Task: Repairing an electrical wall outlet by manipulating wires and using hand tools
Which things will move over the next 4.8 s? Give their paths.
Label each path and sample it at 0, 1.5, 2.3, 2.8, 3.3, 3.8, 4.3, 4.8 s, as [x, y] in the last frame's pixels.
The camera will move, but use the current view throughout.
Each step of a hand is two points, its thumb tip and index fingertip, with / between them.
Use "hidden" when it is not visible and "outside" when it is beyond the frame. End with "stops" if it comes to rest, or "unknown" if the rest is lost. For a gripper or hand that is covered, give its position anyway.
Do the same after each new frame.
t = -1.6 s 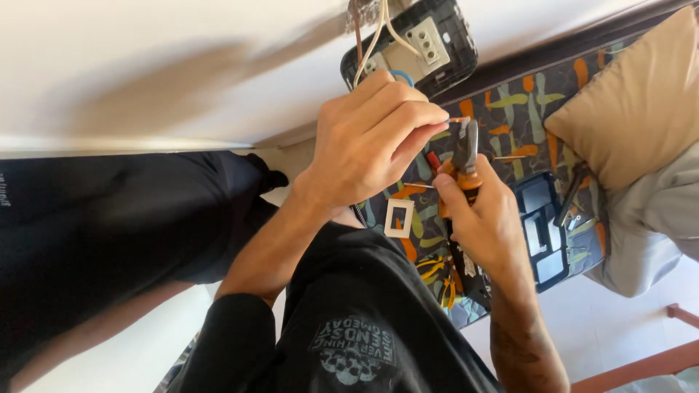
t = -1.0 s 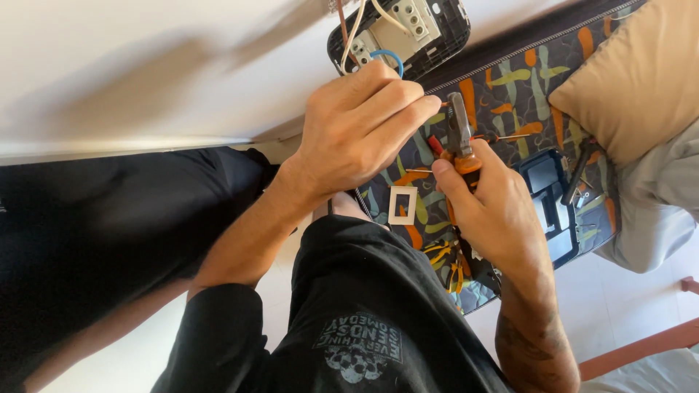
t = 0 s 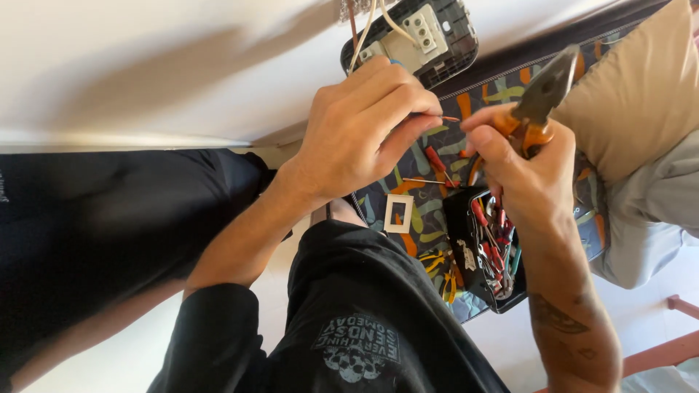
orange-handled pliers: [533, 118] [478, 173] [477, 168] [484, 165] [514, 126] [485, 155] [480, 151] [511, 105]
short blue wire: [395, 62] [401, 83] [400, 80] [392, 77] [395, 74] [398, 71] [386, 72] [388, 73]
black outlet frame with white sockets: [411, 45] [416, 49] [412, 50] [401, 50] [395, 50] [407, 46] [395, 48] [384, 40]
left hand: [438, 120]/[429, 112] [414, 150]/[411, 138] [413, 148]/[410, 134] [418, 146]/[414, 135] [426, 123]/[414, 116] [411, 139]/[411, 129] [416, 133]/[414, 123] [409, 112]/[402, 112]
right hand: [474, 130]/[471, 131] [464, 199]/[479, 207] [456, 197]/[478, 201] [455, 195]/[483, 181] [513, 130]/[545, 113] [470, 187]/[493, 196] [465, 188]/[502, 181] [542, 81]/[563, 83]

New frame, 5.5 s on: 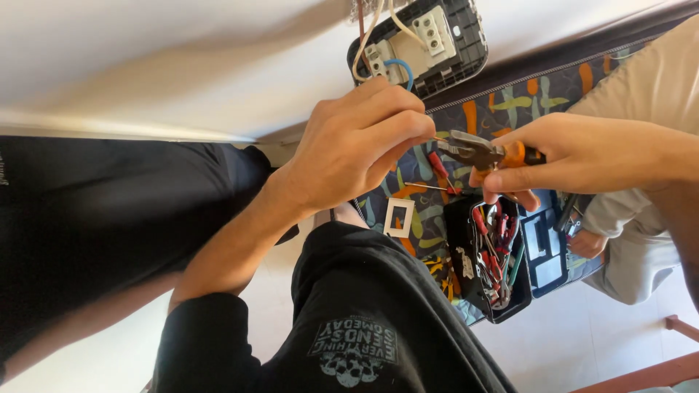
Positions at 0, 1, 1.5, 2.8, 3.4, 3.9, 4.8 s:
orange-handled pliers: [494, 156] [500, 127] [535, 136] [421, 250] [419, 255] [462, 258] hidden
short blue wire: [408, 72] [395, 66] [399, 66] [412, 45] stops
left hand: [424, 139]/[424, 131] [429, 124]/[422, 120] [429, 122]/[427, 117] [351, 144]/[356, 138] [433, 206]/[435, 202] [468, 210]/[473, 207] [617, 101]/[621, 87]
right hand: [484, 188]/[496, 196] [521, 93]/[558, 102] [475, 138]/[491, 115] [411, 252]/[418, 251] [412, 256]/[421, 262] [446, 250]/[449, 249] [497, 178]/[503, 180]

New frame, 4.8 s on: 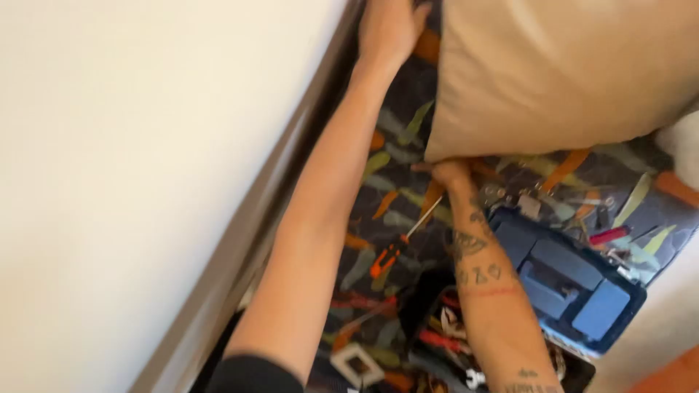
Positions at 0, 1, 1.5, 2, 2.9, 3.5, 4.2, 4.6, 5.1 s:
left hand: [419, 13]/outside outside outside outside outside outside outside outside outside
right hand: [418, 158]/[434, 142] outside outside outside outside outside outside outside outside

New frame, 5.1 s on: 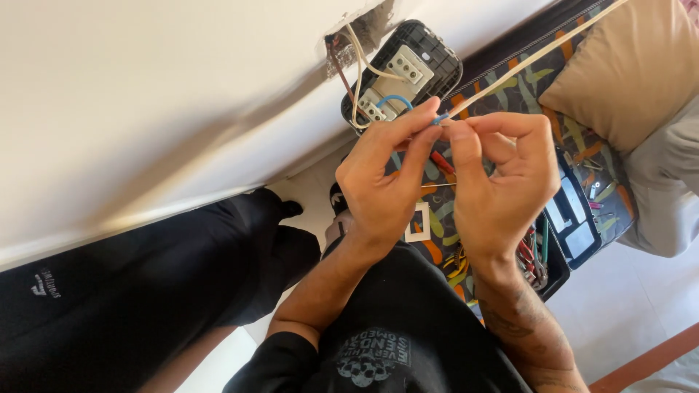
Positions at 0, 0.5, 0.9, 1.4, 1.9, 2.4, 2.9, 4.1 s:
short blue wire: [413, 108] [407, 107] [405, 109] [416, 114] [413, 115] [416, 122] hidden hidden
long white cable: [530, 61] [499, 52] [508, 61] [518, 72] [508, 67] [501, 73] hidden hidden
black outlet frame with white sockets: [401, 76] [396, 67] [394, 68] [408, 63] [398, 66] [400, 71] hidden hidden
left hand: [436, 130]/[429, 110] [420, 121]/[415, 113] [412, 120]/[409, 115] [428, 123]/[425, 119] [430, 120]/[424, 108] [436, 126]/[430, 114] [416, 128]/[415, 114] [400, 98]/[395, 139]
right hand: [458, 125]/[479, 132] [439, 134]/[452, 133] [457, 125]/[477, 108] [442, 132]/[460, 139] [463, 132]/[479, 118] [482, 121]/[492, 112] [569, 206]/[567, 207] [461, 227]/[467, 238]

